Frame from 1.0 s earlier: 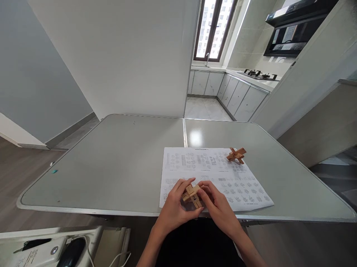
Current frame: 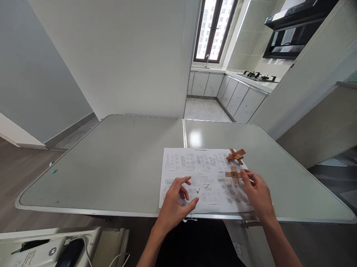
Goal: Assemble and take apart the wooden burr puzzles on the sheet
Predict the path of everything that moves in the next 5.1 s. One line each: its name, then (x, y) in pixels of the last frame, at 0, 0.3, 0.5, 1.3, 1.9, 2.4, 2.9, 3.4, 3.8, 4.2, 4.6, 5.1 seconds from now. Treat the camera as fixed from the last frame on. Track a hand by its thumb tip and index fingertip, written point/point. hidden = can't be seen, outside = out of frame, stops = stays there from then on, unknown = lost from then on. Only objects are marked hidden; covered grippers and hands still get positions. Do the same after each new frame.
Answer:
light wooden burr puzzle: (234, 175) (244, 170) (245, 171) (255, 170) stops
left hand: (196, 199)/(193, 178) (196, 197)/(195, 182) (196, 196)/(196, 185) (194, 191)/(195, 186) (173, 178)/(173, 175) (175, 180)/(175, 178) stops
right hand: (242, 171)/(239, 176) (252, 167)/(251, 172) (252, 167)/(252, 172) (230, 183)/(228, 185) (221, 186)/(219, 187) stops

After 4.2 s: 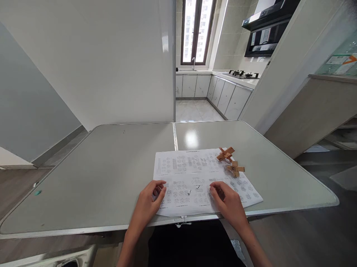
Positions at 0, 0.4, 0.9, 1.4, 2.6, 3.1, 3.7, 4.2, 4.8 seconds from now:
reddish wooden cross puzzle: (225, 154) (225, 154) (225, 154) (225, 154) (226, 155) (220, 156) (182, 188) (173, 201) (173, 199)
left hand: (166, 187)/(167, 185) (165, 187)/(167, 185) (166, 187)/(167, 185) (165, 188)/(167, 185) (165, 188)/(166, 186) (165, 188)/(167, 186) (174, 204)/(168, 178) (181, 223)/(176, 183) (181, 217)/(177, 185)
right hand: (212, 188)/(210, 190) (212, 188)/(210, 189) (212, 188)/(210, 189) (214, 180)/(213, 176) (215, 159)/(227, 151) (214, 160)/(217, 159) (192, 186)/(190, 188) (183, 195)/(181, 196) (182, 192)/(180, 195)

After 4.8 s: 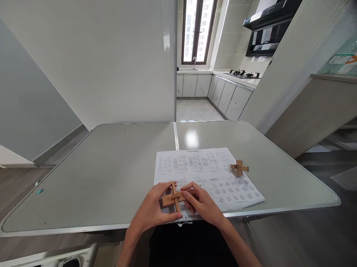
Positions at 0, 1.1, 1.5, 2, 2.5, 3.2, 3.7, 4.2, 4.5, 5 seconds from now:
reddish notched wooden slat: hidden (174, 196) (178, 194) (183, 177) (176, 182) stops
left hand: (183, 216)/(178, 184) (182, 221)/(179, 186) (182, 220)/(179, 186) (181, 217)/(176, 185) (181, 215)/(177, 184) (181, 213)/(177, 185) (182, 222)/(179, 187) (184, 227)/(183, 190) (183, 224)/(180, 193) (174, 197)/(170, 203)
right hand: (184, 191)/(182, 194) (186, 189)/(183, 192) (191, 187)/(186, 190) (192, 182)/(190, 179) (184, 187)/(182, 183) (181, 197)/(177, 191) (179, 202)/(174, 201) (181, 199)/(179, 200) (181, 197)/(178, 197) (183, 194)/(186, 196)

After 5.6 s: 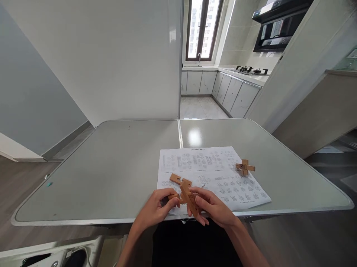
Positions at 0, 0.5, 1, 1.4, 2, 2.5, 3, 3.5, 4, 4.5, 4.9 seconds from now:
reddish wooden cross puzzle: (175, 197) (183, 194) (180, 192) (180, 193) (176, 192) (177, 190) (184, 188) (172, 170) (170, 168) (168, 169) (168, 169)
reddish notched wooden slat: (179, 180) (179, 180) (179, 180) (179, 180) (180, 181) (181, 182) (187, 181) (174, 165) (171, 162) stops
reddish slotted wooden slat: (189, 197) (205, 185) (197, 174) (192, 176) (189, 177) (184, 176) (189, 176) (175, 160) (171, 157) stops
left hand: (180, 197)/(176, 208) (180, 194)/(177, 207) (176, 187)/(174, 198) (174, 185)/(170, 192) (178, 190)/(171, 179) (180, 191)/(177, 175) (189, 193)/(189, 171) (178, 171)/(172, 157) (175, 168)/(167, 156) stops
right hand: (194, 197)/(182, 193) (205, 184)/(195, 182) (199, 176)/(196, 175) (196, 177)/(194, 178) (195, 180)/(193, 176) (194, 182)/(189, 177) (198, 180)/(192, 174) (196, 180)/(192, 173) (207, 181)/(204, 175) (247, 172)/(250, 165) (245, 168)/(243, 165)

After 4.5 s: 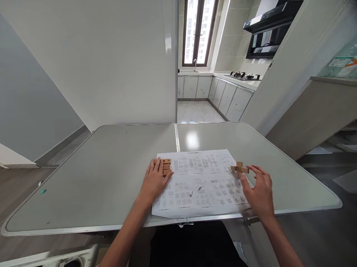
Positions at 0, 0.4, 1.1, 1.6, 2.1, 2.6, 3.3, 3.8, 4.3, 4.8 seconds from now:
light wooden burr puzzle: (239, 170) (238, 170) (211, 183) (211, 189) (210, 195) (209, 195) (205, 194) (204, 196) (203, 192) (206, 193)
left hand: (172, 172)/(164, 158) (171, 172)/(165, 159) (212, 196)/(206, 172) (217, 202)/(209, 178) (217, 211)/(209, 184) (218, 211)/(208, 185) (212, 201)/(207, 188) (211, 200)/(206, 194) (208, 195)/(203, 190) (214, 205)/(204, 184)
right hand: (243, 175)/(245, 167) (240, 171)/(239, 167) (218, 183)/(213, 180) (215, 190)/(206, 185) (211, 195)/(208, 191) (211, 195)/(208, 192) (208, 204)/(201, 184) (210, 205)/(201, 186) (218, 201)/(210, 181) (214, 201)/(212, 184)

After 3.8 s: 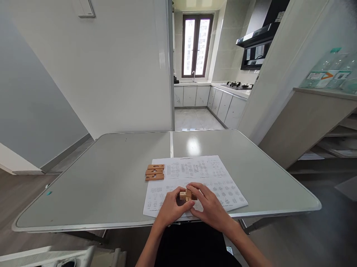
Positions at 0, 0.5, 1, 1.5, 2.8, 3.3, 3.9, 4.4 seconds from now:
light wooden burr puzzle: (186, 196) (186, 192) (188, 193) (190, 197) (189, 194) (189, 195) (194, 196) (187, 194)
light notched wooden block: hidden (199, 194) (201, 193) (200, 195) (200, 195) (200, 195) (197, 196) (191, 192)
light notched wooden block: hidden (187, 192) (188, 190) (191, 194) (212, 197) (202, 195) (201, 196) (194, 191)
left hand: (194, 201)/(192, 196) (192, 195)/(190, 192) (197, 205)/(191, 187) (199, 211)/(194, 189) (194, 204)/(190, 184) (196, 206)/(192, 185) (207, 213)/(202, 182) (197, 200)/(191, 185)
right hand: (195, 205)/(185, 187) (202, 202)/(194, 184) (200, 203)/(199, 187) (197, 198)/(194, 192) (219, 195)/(213, 195) (209, 192)/(202, 187) (205, 191)/(202, 185) (206, 190)/(203, 185)

